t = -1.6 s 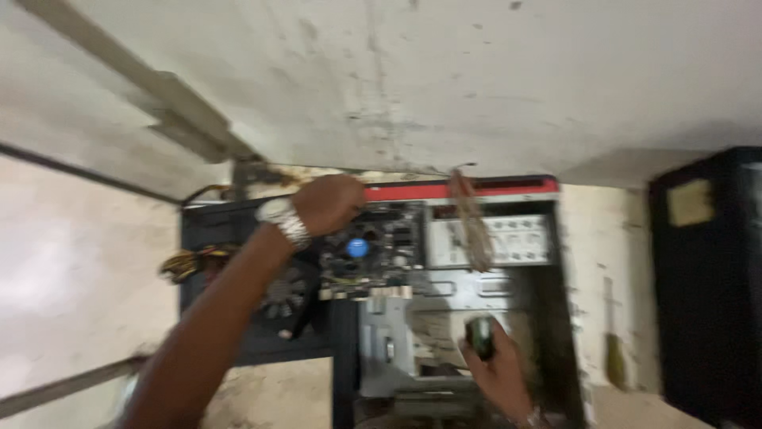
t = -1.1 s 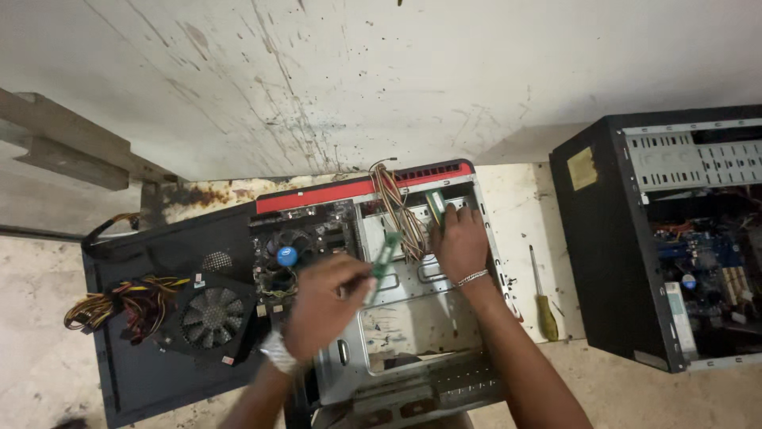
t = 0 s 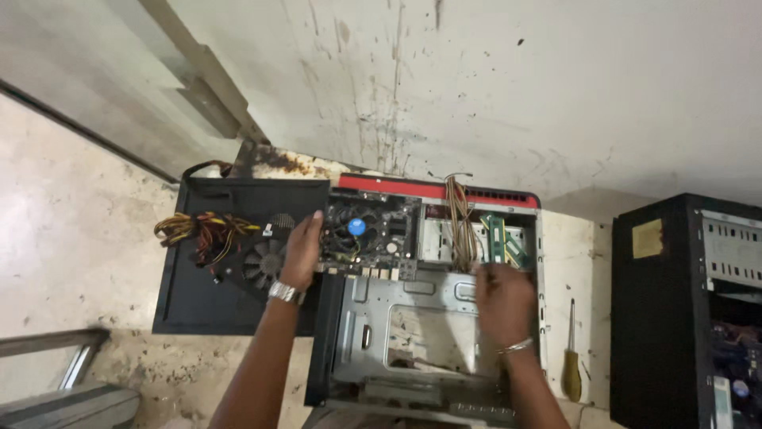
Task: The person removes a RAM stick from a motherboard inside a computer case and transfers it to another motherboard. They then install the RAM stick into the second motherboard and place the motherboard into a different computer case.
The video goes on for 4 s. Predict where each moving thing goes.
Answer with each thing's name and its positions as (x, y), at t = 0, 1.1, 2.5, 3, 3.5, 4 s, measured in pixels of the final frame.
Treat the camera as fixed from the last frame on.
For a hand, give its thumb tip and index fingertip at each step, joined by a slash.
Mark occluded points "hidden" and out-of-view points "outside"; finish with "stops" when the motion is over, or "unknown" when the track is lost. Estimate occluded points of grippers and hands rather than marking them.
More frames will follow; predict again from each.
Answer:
black motherboard with CPU fan: (369, 236) (406, 395) outside (455, 426) outside outside
green RAM stick: (497, 238) (497, 238) (535, 267) (524, 401) (390, 411) (358, 419)
left hand: (318, 208)/(318, 211) (347, 339)/(355, 330) (379, 402)/(387, 400) (406, 379)/(385, 348) (341, 370)/(358, 340) (319, 376)/(354, 356)
right hand: (479, 271)/(480, 271) (488, 400)/(490, 358) (539, 266)/(532, 255) (528, 392)/(523, 387) (394, 406)/(399, 403) (362, 415)/(369, 415)

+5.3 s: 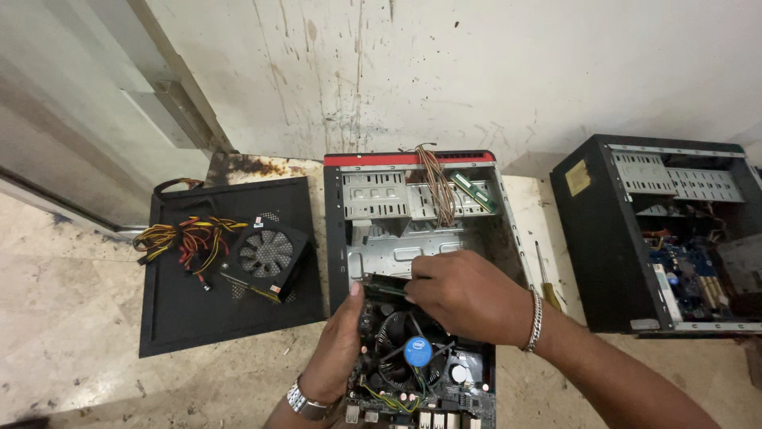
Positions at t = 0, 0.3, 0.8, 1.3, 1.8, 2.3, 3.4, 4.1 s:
green RAM stick: (399, 290) (398, 290) (394, 289) (392, 292) (391, 302) (422, 319) (422, 338) (416, 344)
left hand: (355, 285)/(362, 286) (356, 286)/(359, 285) (362, 290)/(367, 280) (363, 289)/(357, 289) (363, 297)/(358, 295) (365, 302)/(351, 296) (356, 342)/(375, 321) (368, 363)/(354, 330)
right hand: (414, 293)/(427, 302) (409, 296)/(422, 300) (400, 302)/(412, 297) (401, 297)/(420, 297) (403, 309)/(416, 305) (459, 265)/(457, 274) (469, 338)/(465, 302) (455, 349)/(469, 321)

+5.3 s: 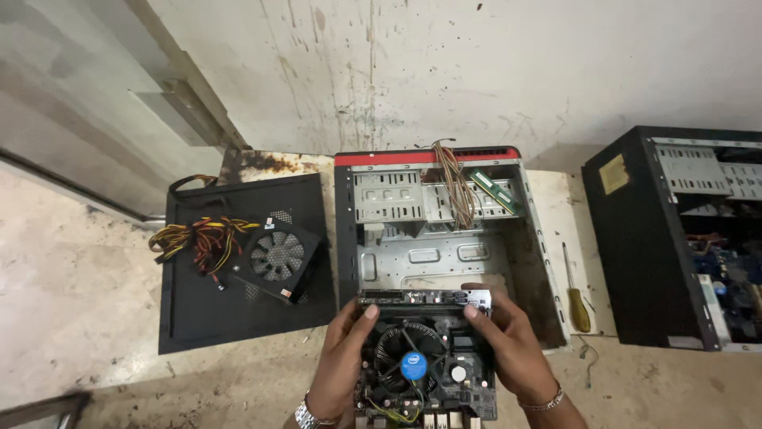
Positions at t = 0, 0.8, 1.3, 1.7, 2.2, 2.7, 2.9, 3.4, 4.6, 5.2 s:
black motherboard with CPU fan: (426, 360) (418, 352) (410, 356) (407, 358) (425, 352) (426, 361) (427, 362) (428, 363) (422, 362) (419, 367)
green RAM stick: (420, 310) (405, 300) (397, 303) (393, 307) (416, 305) (415, 311) (415, 313) (399, 318) (388, 313) (397, 323)
left hand: (374, 305)/(372, 291) (347, 300)/(349, 292) (341, 300)/(332, 340) (337, 304)/(335, 341) (353, 305)/(363, 289) (354, 310)/(388, 307) (353, 316)/(362, 307) (353, 317)/(361, 308) (354, 316)/(360, 305) (346, 316)/(346, 312)
right hand: (467, 309)/(462, 287) (460, 292)/(458, 269) (455, 293)/(453, 274) (454, 298)/(453, 279) (476, 304)/(481, 277) (479, 313)/(482, 280) (474, 319)/(478, 285) (444, 315)/(434, 304) (431, 316)/(421, 310) (446, 328)/(445, 316)

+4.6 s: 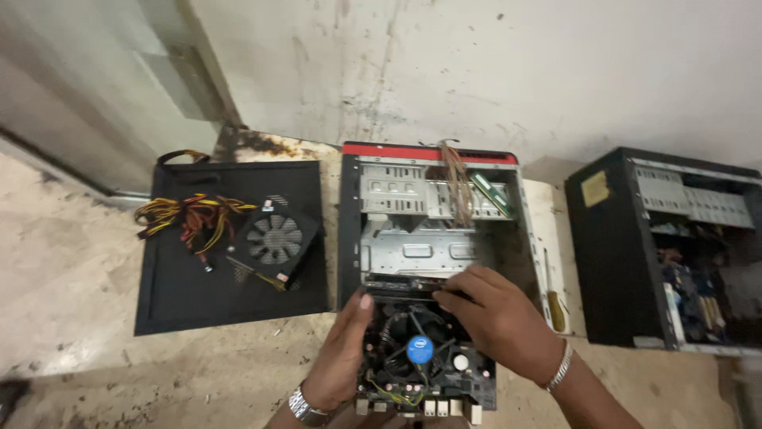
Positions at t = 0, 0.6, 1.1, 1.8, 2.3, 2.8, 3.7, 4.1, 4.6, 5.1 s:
black motherboard with CPU fan: (429, 348) (423, 353) (428, 359) (429, 362) (438, 361) (436, 372) (439, 362) (418, 342) (358, 314) (354, 319)
green RAM stick: (411, 296) (422, 303) (420, 307) (423, 334) (431, 340) (431, 349) (430, 338) (411, 309) (348, 275) (335, 286)
left hand: (368, 299)/(365, 291) (358, 299)/(350, 298) (367, 305)/(357, 295) (371, 326)/(356, 310) (377, 337)/(376, 304) (393, 340)/(365, 320) (387, 346)/(364, 325) (376, 303)/(381, 294) (315, 273)/(311, 271) (306, 285)/(309, 278)
right hand: (447, 302)/(437, 295) (466, 312)/(466, 300) (462, 319)/(465, 312) (474, 342)/(505, 311) (476, 345)/(486, 312) (478, 355)/(496, 327) (477, 334)/(486, 313) (450, 311)/(456, 302) (383, 273)/(389, 280) (402, 280)/(404, 265)

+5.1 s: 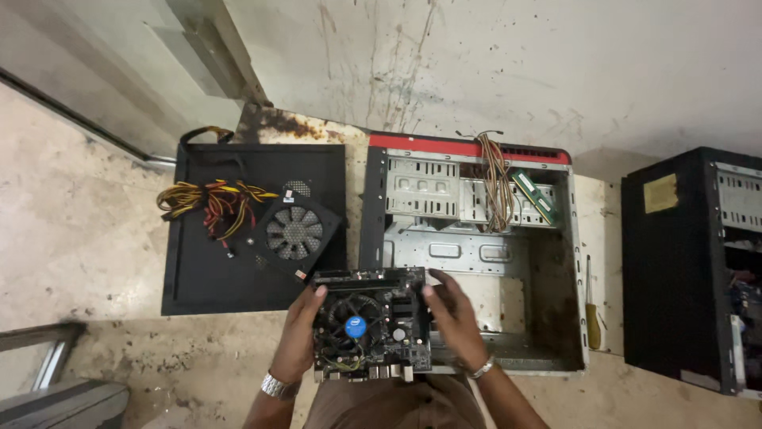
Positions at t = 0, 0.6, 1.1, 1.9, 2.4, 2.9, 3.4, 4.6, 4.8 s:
green RAM stick: (535, 197) (523, 189) (550, 198) (350, 258) (334, 274) stops
left hand: (322, 288)/(328, 277) (328, 310)/(333, 306) (320, 300)/(338, 302) (314, 286)/(322, 284) (311, 290)/(321, 285) (314, 284)/(322, 290) (314, 284)/(323, 286) stops
right hand: (425, 290)/(428, 269) (529, 213)/(537, 204) (555, 219)/(554, 211) (391, 274)/(383, 262) (380, 281)/(367, 273) (383, 282)/(367, 269) (386, 283)/(373, 271) (379, 281)/(376, 281) (380, 281)/(375, 280)

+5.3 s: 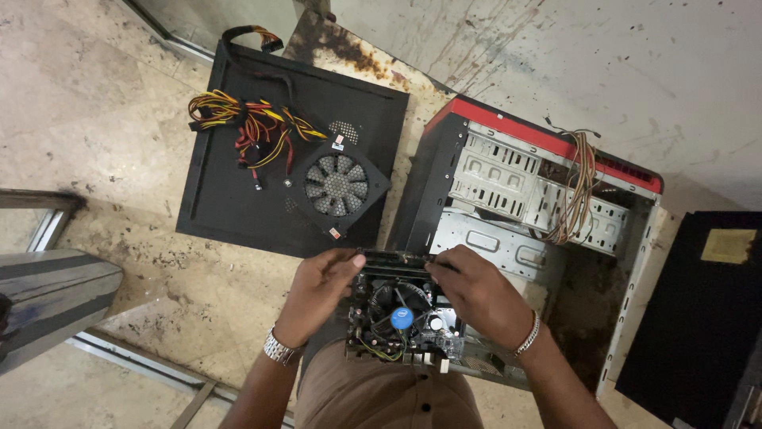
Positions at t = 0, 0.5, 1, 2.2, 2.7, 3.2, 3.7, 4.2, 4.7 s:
left hand: (362, 257)/(360, 253) (366, 265)/(357, 255) (364, 263)/(359, 256) (361, 259)/(356, 254) (359, 259)/(356, 254) (362, 264)/(346, 235) (361, 273)/(365, 260) stops
right hand: (436, 277)/(430, 275) (439, 279)/(432, 275) (441, 275)/(432, 271) (457, 267)/(467, 245) (465, 266)/(461, 246) (449, 273)/(443, 271) (454, 270)/(448, 265) (452, 270)/(445, 268) (449, 272)/(444, 271)

